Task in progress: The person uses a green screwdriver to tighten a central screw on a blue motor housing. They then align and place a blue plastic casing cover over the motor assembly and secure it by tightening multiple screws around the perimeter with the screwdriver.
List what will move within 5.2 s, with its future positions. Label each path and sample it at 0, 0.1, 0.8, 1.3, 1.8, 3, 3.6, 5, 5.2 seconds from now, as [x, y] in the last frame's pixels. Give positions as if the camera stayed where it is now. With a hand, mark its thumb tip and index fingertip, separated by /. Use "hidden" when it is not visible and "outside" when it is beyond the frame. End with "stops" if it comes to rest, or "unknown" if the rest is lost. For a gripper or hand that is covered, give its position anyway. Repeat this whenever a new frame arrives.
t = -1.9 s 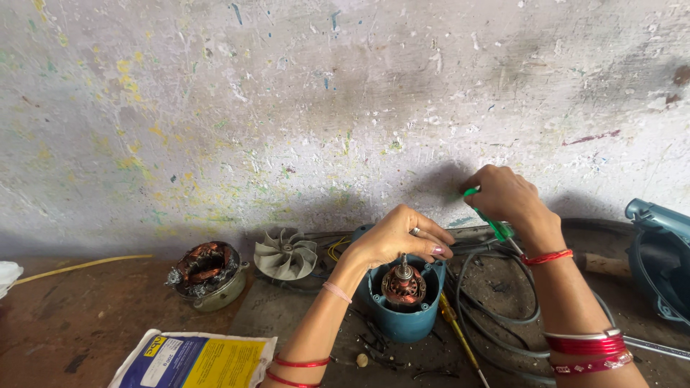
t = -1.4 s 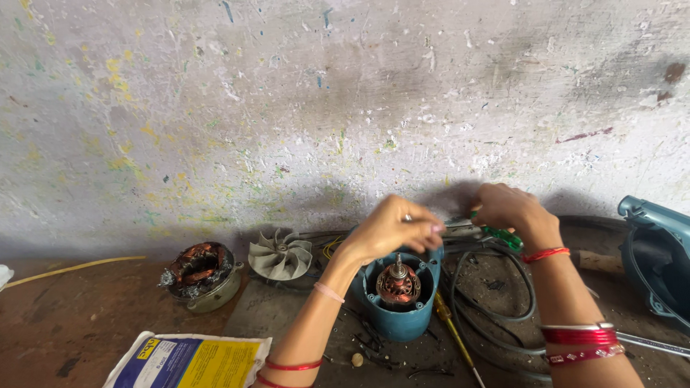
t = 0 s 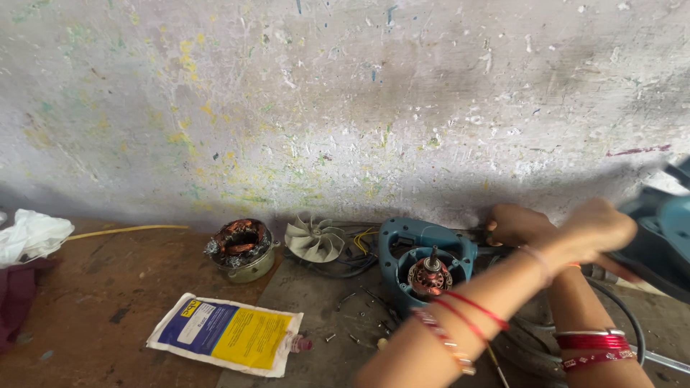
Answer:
blue casing half with central shaft hole and slots: [668, 235] [652, 221] [436, 205] [439, 204] [555, 233] [535, 260] [526, 248] [444, 217] [437, 190]
blue casing half with small round grille: [641, 259] [609, 246] [409, 211] [403, 209] [388, 199] [295, 197] [270, 222] stops
left hand: [614, 233]/[606, 243] [567, 207]/[560, 219] [372, 171]/[381, 186] [365, 178]/[381, 176] [344, 172]/[357, 160] [251, 169]/[255, 165] [242, 199]/[218, 195] [377, 154]/[382, 159] [358, 148]/[364, 141]
right hand: [490, 240]/[489, 230] [489, 226]/[488, 219] [497, 182]/[497, 189] [478, 182]/[491, 184] [552, 157]/[552, 155] [511, 197]/[518, 191] [511, 181]/[512, 173] [491, 167]/[487, 162] [480, 153]/[476, 131]

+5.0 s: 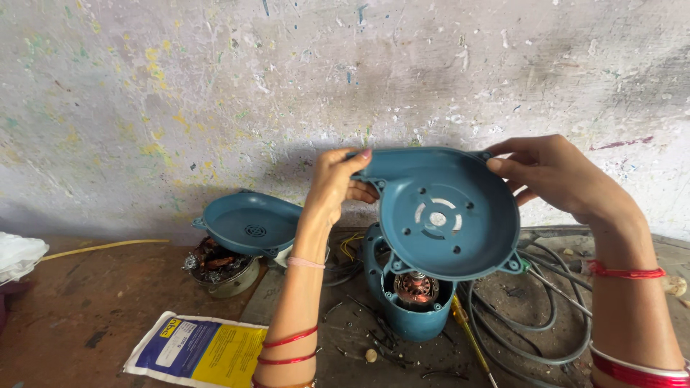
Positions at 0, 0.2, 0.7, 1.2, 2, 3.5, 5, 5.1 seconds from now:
blue casing half with central shaft hole and slots: [440, 217] [432, 188] [410, 212] [420, 208] [424, 233] [421, 262] stops
left hand: [369, 151]/[374, 156] [349, 144]/[354, 137] [342, 157]/[345, 158] [343, 152]/[348, 153] [353, 189]/[350, 197] [359, 233]/[360, 222] [360, 235]/[359, 227] [359, 241]/[357, 235]
right hand: [488, 162]/[483, 158] [476, 148]/[471, 125] [449, 188]/[441, 158] [464, 175]/[449, 152] [455, 202]/[441, 175] [449, 241]/[440, 209] [446, 221]/[440, 200] [446, 220]/[434, 196]

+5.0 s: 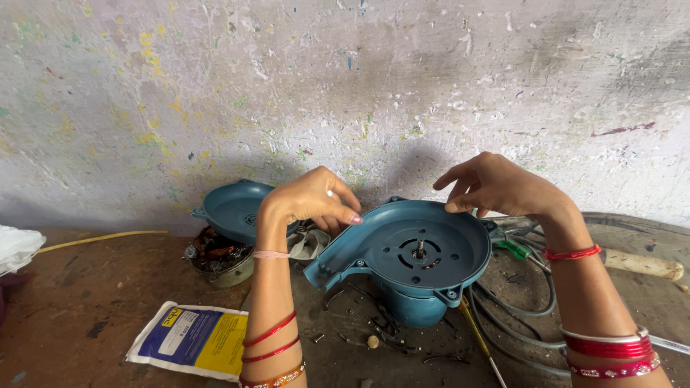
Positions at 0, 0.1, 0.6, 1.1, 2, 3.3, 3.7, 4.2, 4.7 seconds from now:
left hand: [356, 223]/[355, 214] [355, 229]/[353, 222] [355, 223]/[355, 220] [359, 219]/[349, 225] [356, 239]/[357, 226] [359, 234]/[359, 217] [366, 234]/[363, 209] [371, 255]/[371, 225] [374, 249]/[375, 199]
right hand: [443, 208]/[436, 186] [442, 206]/[431, 183] [438, 215]/[426, 192] [436, 215]/[422, 201] [426, 213]/[416, 199] [428, 231]/[428, 205] [430, 239]/[423, 203] [433, 258]/[419, 210] [437, 259]/[439, 219]

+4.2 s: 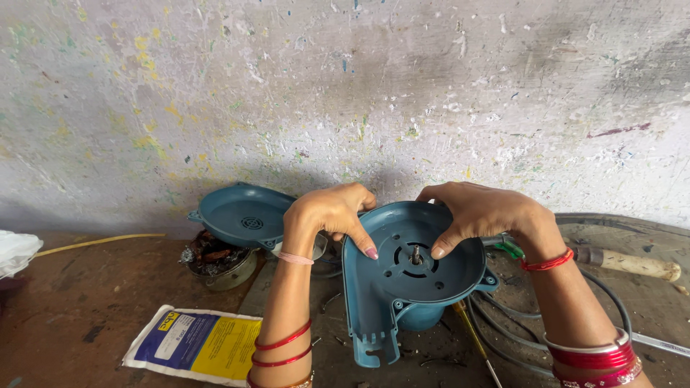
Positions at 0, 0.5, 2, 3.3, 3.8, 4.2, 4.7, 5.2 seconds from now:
blue motor housing with handle and cord: [420, 314] [420, 314] [420, 314] [420, 314] [420, 314] [420, 314] [420, 314] [428, 326]
left hand: [369, 259]/[369, 228] [372, 253]/[373, 202] [367, 215]/[365, 206] [359, 233]/[350, 219] [351, 208]/[347, 207] [327, 211]/[314, 205] [376, 201]/[367, 212] [347, 259]/[360, 243]
right hand: [431, 262]/[417, 214] [435, 262]/[437, 222] [460, 218]/[458, 217] [446, 205]/[442, 204] [454, 193]/[450, 191] [453, 202]/[451, 196] [457, 202]/[444, 203] [438, 207]/[419, 201]

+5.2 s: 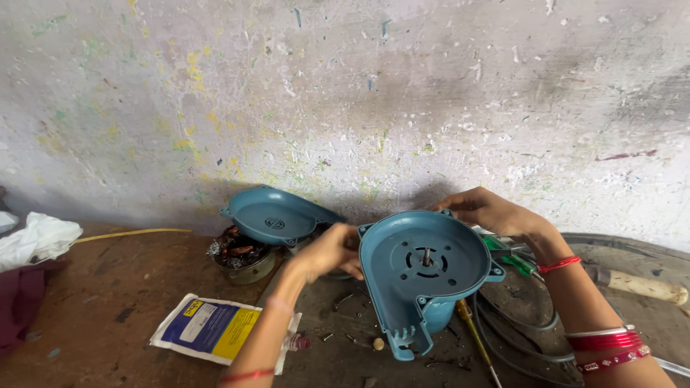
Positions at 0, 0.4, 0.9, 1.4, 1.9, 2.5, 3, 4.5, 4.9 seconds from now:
blue casing half with central shaft hole and slots: [426, 260] [430, 258] [432, 249] [430, 247] [419, 250] [436, 251] stops
blue motor housing with handle and cord: [434, 314] [444, 311] [434, 303] [433, 298] [445, 306] [454, 309] [457, 309] [465, 307] [458, 312]
left hand: [363, 259]/[376, 246] [429, 324]/[409, 276] [411, 289]/[406, 262] [459, 314]/[436, 267] [395, 300]/[415, 264] [397, 280]/[419, 246] [384, 229]/[400, 226] stops
right hand: [451, 217]/[433, 210] [442, 234]/[429, 221] [484, 243]/[477, 232] [461, 221]/[453, 220] [498, 272]/[482, 270] [517, 251]/[485, 264] [511, 261]/[491, 263] [510, 253]/[486, 255] [507, 254]/[485, 259]

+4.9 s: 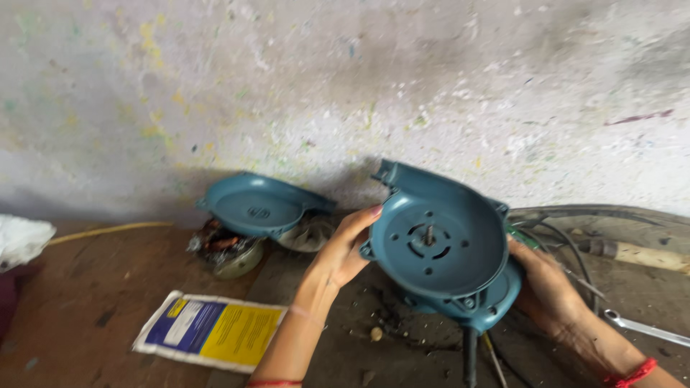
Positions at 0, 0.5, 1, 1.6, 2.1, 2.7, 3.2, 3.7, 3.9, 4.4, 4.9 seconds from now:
blue motor housing with handle and cord: [458, 303] [432, 299] [437, 287] [439, 288] [443, 299] [438, 304] [440, 305] stops
right hand: [509, 235]/[485, 241] [475, 290]/[476, 251] [481, 271]/[476, 231] [477, 283]/[484, 246] [474, 301]/[488, 264] [481, 292]/[485, 252] [485, 283]/[494, 245] [491, 279]/[494, 248] [497, 281]/[495, 251] [507, 286]/[505, 250] [505, 280]/[506, 247]

